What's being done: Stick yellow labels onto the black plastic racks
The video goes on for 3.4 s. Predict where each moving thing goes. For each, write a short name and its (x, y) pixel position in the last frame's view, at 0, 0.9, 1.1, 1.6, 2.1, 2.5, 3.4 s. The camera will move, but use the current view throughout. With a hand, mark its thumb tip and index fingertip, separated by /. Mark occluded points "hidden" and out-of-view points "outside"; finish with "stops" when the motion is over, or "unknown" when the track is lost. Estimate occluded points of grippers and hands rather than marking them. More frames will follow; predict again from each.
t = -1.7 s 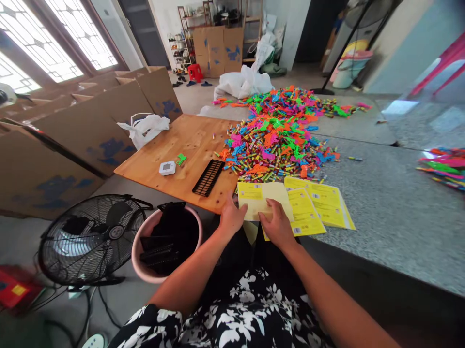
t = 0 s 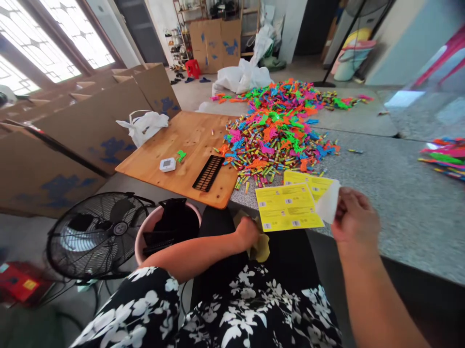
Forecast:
pale yellow backing sheet: (260, 248) (251, 244) stops
yellow label: hidden (260, 185) (249, 185) (242, 187) (244, 189) (241, 189) (249, 202)
black plastic rack: (209, 173) (204, 170) (220, 187) (238, 209) (240, 206) (238, 210) (242, 208)
left hand: (260, 236)/(259, 240) (206, 176)/(206, 169) (209, 190)/(225, 182) (227, 199)/(246, 199) (229, 202)/(247, 200) (229, 195)/(245, 196) (237, 204)/(256, 208)

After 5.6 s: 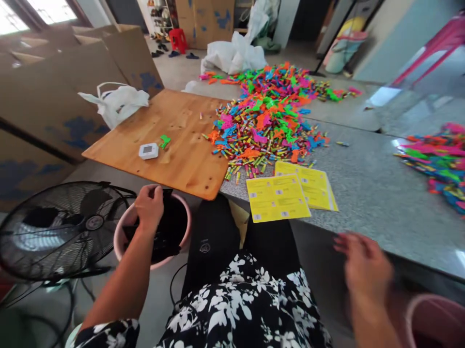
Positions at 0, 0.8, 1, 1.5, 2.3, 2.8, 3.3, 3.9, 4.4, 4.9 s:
sheet of yellow labels: (278, 198) (267, 200) (263, 200) (257, 200) (259, 191) (273, 189) stops
yellow label: hidden hidden hidden hidden (293, 206) (274, 212) (254, 219) (224, 226) (188, 235) (189, 227)
black plastic rack: hidden hidden hidden hidden hidden hidden hidden (150, 230) (173, 250) (194, 237)
left hand: (162, 192)/(163, 191) (250, 217)/(265, 200) (250, 204)/(261, 198) (256, 201)/(260, 199) (252, 196)/(252, 193) (251, 180)/(239, 165) (162, 202)/(148, 195) (138, 236)/(142, 233) (150, 207)/(162, 210) (182, 199)/(190, 198)

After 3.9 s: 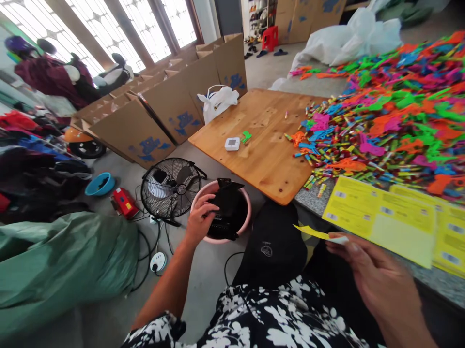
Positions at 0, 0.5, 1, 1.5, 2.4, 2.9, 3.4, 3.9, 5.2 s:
yellow label: (308, 238) (273, 231) (272, 223) (267, 224) (269, 229) (269, 231) (277, 231) (274, 224) (269, 231)
black plastic rack: (224, 210) (245, 237) (265, 234) (265, 234) (265, 237) (267, 239) (267, 234) (269, 238) (263, 231)
left hand: (215, 211)/(218, 210) (235, 191)/(242, 197) (260, 193)/(270, 195) (258, 188)/(268, 192) (249, 181)/(272, 189) (252, 180)/(276, 190) (253, 180)/(274, 191) (258, 180)/(279, 191) (250, 177)/(276, 187)

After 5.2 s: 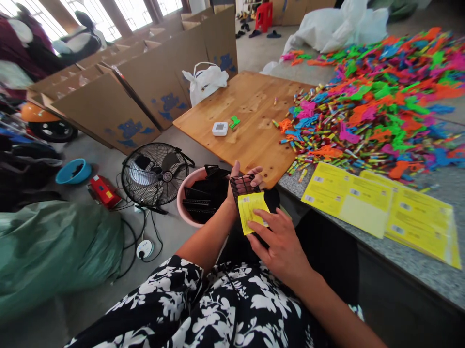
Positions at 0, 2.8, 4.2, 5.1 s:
sheet of yellow labels: (347, 198) (347, 198) (314, 209) (317, 207)
left hand: (237, 161)/(262, 171) (216, 175)/(217, 174) (317, 207)/(328, 204) (320, 200)/(325, 197)
right hand: (251, 234)/(247, 226) (423, 250)/(416, 249) (342, 214)/(344, 206) (343, 209)/(351, 200)

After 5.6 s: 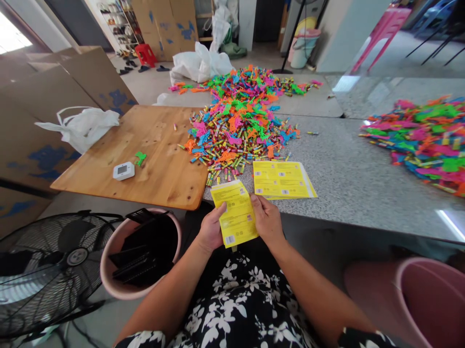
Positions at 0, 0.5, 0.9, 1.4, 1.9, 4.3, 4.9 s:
sheet of yellow labels: (235, 213) (235, 212) (234, 213) (234, 213) (239, 216) (237, 190) (237, 190)
yellow label: hidden hidden hidden hidden hidden (220, 219) (171, 222)
left hand: (227, 203)/(238, 199) (227, 202)/(238, 199) (226, 203)/(238, 200) (226, 201)/(239, 199) (230, 203)/(240, 201) (144, 213)/(150, 212) (142, 249)/(142, 238)
right hand: (253, 197)/(246, 198) (252, 200)/(249, 203) (249, 200)/(250, 199) (247, 206)/(247, 201) (255, 199)/(250, 200) (228, 216)/(232, 207) (190, 225)/(191, 215)

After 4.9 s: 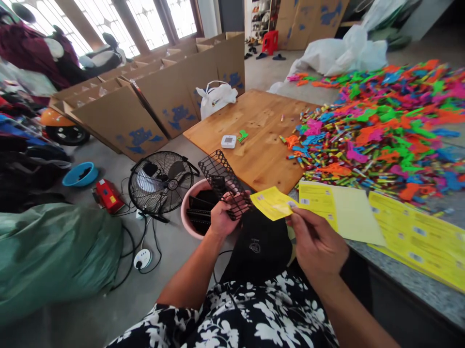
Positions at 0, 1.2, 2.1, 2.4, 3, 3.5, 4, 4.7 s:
yellow label: (273, 203) (296, 186) (295, 184) (287, 186) (283, 189) (286, 196) (299, 204) (299, 208)
black plastic rack: (225, 184) (283, 199) (274, 192) (278, 193) (277, 191) (283, 195) (293, 209) (295, 214)
left hand: (231, 207)/(232, 200) (270, 192)/(296, 196) (262, 187)/(288, 190) (267, 189)/(293, 189) (266, 188)/(288, 189) (281, 195)/(292, 197) (286, 202)/(301, 211) (293, 208)/(303, 223)
right hand: (293, 218)/(295, 209) (305, 208)/(306, 199) (317, 200)/(317, 197) (304, 199)/(304, 197) (293, 203)/(292, 199) (298, 204)/(294, 202) (314, 197)/(313, 198) (328, 202)/(330, 209)

